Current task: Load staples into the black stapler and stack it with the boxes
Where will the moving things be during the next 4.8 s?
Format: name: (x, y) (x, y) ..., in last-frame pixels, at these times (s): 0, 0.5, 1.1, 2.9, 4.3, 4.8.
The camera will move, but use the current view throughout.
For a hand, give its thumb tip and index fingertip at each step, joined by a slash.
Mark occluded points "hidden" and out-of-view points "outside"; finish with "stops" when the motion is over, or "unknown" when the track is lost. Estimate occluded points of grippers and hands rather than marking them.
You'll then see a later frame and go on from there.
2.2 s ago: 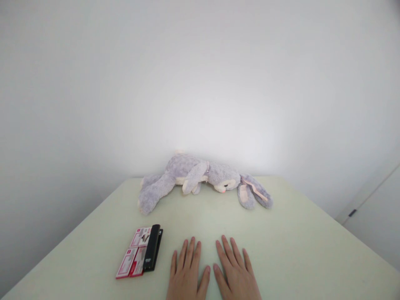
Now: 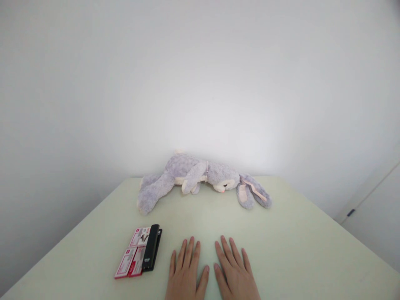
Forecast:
black stapler: (151, 247) (151, 247) (151, 247) (202, 244) (215, 241) (215, 241)
red and white staple box with staple picture: (136, 262) (136, 262) (136, 262) (136, 262) (201, 274) (220, 276)
left hand: (203, 267)/(201, 244) (203, 267)/(200, 244) (203, 267)/(201, 243) (193, 282)/(198, 255) (197, 284)/(201, 274) (206, 292)/(211, 267)
right hand: (217, 266)/(215, 243) (218, 266)/(215, 243) (218, 265)/(216, 243) (200, 244)/(198, 235) (214, 273)/(215, 283) (226, 270)/(234, 278)

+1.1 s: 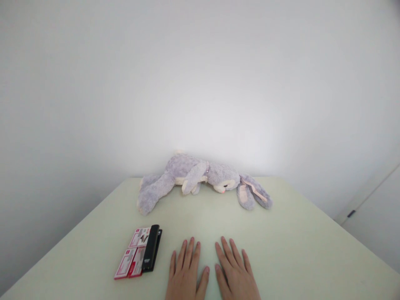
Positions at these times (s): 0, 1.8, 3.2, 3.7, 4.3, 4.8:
black stapler: (151, 247) (202, 244) (215, 242) stops
red and white staple box with staple picture: (136, 262) (136, 262) (201, 275) (221, 277) (207, 280) (223, 279)
left hand: (203, 268)/(201, 244) (193, 283)/(198, 255) (197, 285)/(201, 274) (206, 293)/(211, 268) (203, 293)/(208, 264) (206, 273)/(209, 272)
right hand: (218, 266)/(216, 244) (200, 244)/(199, 236) (214, 274)/(215, 284) (226, 271)/(234, 279) (219, 273)/(215, 277) (240, 290)/(233, 283)

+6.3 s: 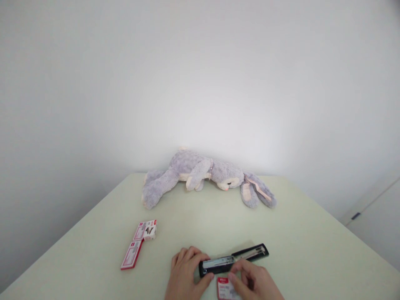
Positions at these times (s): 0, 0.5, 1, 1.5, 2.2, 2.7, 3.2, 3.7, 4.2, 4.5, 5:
black stapler: (233, 260) (218, 259) (221, 252) (221, 258) (217, 258) (218, 260) stops
red and white staple box with staple picture: (227, 288) (227, 288) (235, 291) (206, 268) (206, 267) hidden hidden hidden hidden hidden hidden
red and white staple box: (131, 255) (131, 255) (131, 255) (131, 255) (154, 272) (206, 268) (207, 270) (207, 270) hidden hidden hidden
red and white staple box: (140, 231) (140, 231) (140, 231) (140, 231) (140, 231) (140, 231) (138, 229) (168, 275) (207, 268) stops
small white staple remover box: (150, 229) (150, 229) (150, 229) (150, 229) (150, 229) (150, 229) (150, 229) (150, 229) (150, 229) (152, 229) (207, 242)
left hand: (211, 277)/(211, 263) (212, 279)/(212, 263) (221, 290)/(233, 290) (192, 290)/(206, 244) (156, 277)/(154, 253) (205, 292)/(212, 260) (146, 229)/(150, 215) (158, 292)/(170, 259) (206, 290)/(213, 247) (150, 225)/(147, 229) (205, 240)/(207, 248)
right hand: (233, 277)/(234, 282) (220, 263)/(227, 262) (224, 254)/(224, 252) (222, 255)/(219, 249) (217, 256)/(216, 250) (217, 259)/(214, 253) (217, 260)/(215, 253) (217, 260)/(214, 254) (222, 259)/(219, 249) (214, 289)/(226, 254) (220, 288)/(219, 252)

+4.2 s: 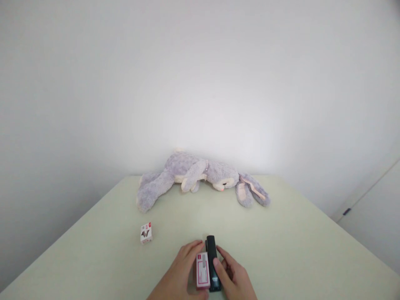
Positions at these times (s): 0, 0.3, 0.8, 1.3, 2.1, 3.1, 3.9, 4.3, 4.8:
black stapler: (212, 262) (213, 264) (213, 263) (225, 259) (274, 244) stops
red and white staple box: (202, 270) (202, 271) (202, 271) (216, 267) (268, 251) stops
small white staple remover box: (146, 232) (147, 233) (202, 243) (212, 241) (257, 231) stops
left hand: (201, 291)/(208, 248) (144, 229)/(142, 233) (200, 241)/(202, 249) (210, 257)/(217, 249) (213, 252)/(217, 242) (198, 272)/(197, 249) (221, 294)/(221, 292) (217, 285)/(218, 289) (206, 271)/(211, 254)
right hand: (216, 260)/(214, 250) (209, 290)/(222, 255) (215, 289)/(214, 253) (226, 285)/(223, 254) (280, 281)/(270, 267) (204, 282)/(202, 254) (204, 279)/(203, 250) stops

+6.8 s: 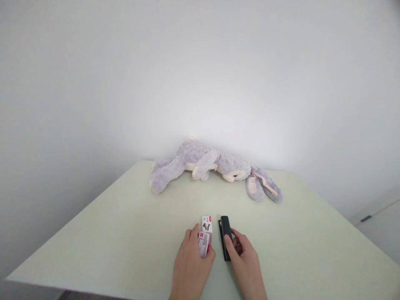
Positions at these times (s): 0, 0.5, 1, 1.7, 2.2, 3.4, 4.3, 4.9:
black stapler: (226, 238) (226, 237) (230, 242) (215, 241) (228, 240) (233, 243) stops
red and white staple box with staple picture: (207, 249) (207, 249) (207, 249) (207, 249) (207, 249) (209, 262) (203, 266) (215, 262)
red and white staple box: (208, 242) (182, 228) (182, 218) stops
red and white staple box: (202, 243) (173, 236) (171, 241) (168, 240) stops
left hand: (206, 246)/(202, 226) (176, 237)/(179, 222) (186, 247)/(190, 233) (205, 284)/(213, 252) (198, 278)/(211, 252) (202, 272)/(207, 253) (198, 278)/(205, 257) (208, 263)/(210, 245)
right hand: (229, 236)/(229, 230) (229, 238)/(230, 230) (230, 247)/(232, 236) (215, 245)/(212, 234) (252, 225)/(248, 223) (213, 241)/(210, 243) (215, 276)/(205, 275) (239, 264)/(243, 272)

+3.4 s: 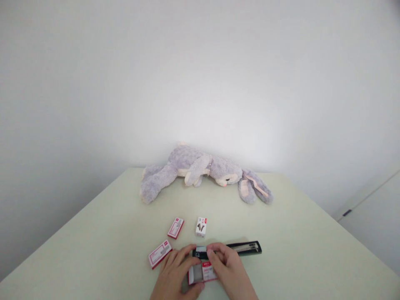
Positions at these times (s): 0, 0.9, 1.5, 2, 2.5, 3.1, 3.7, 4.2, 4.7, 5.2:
black stapler: (228, 249) (228, 249) (230, 251) (210, 244) (216, 243) (223, 240) (203, 247) (151, 243) stops
red and white staple box with staple picture: (204, 272) (198, 278) (211, 272) (210, 273) (196, 261) (181, 248) (194, 255) (140, 255) (134, 252) (134, 252)
red and white staple box: (176, 227) (176, 227) (176, 227) (176, 227) (176, 227) (179, 225) (186, 227) (137, 229) (133, 228) (133, 228)
red and white staple box: (160, 253) (160, 253) (160, 253) (160, 253) (167, 248) (175, 243) hidden hidden (123, 253) (123, 253)
small white staple remover box: (201, 227) (201, 227) (201, 227) (201, 227) (201, 227) (201, 227) (195, 230) (145, 229) (142, 227) (142, 227)
left hand: (197, 284)/(202, 264) (194, 292)/(200, 268) (203, 274)/(205, 254) (209, 285)/(203, 253) unknown
right hand: (208, 250)/(205, 252) (211, 287)/(200, 287) (235, 271)/(239, 280) (216, 246)/(217, 242) (221, 250)/(219, 245) (226, 240)/(229, 239) (201, 244)/(204, 247) (155, 248)/(152, 244) (215, 254)/(215, 232) (216, 257)/(216, 234)

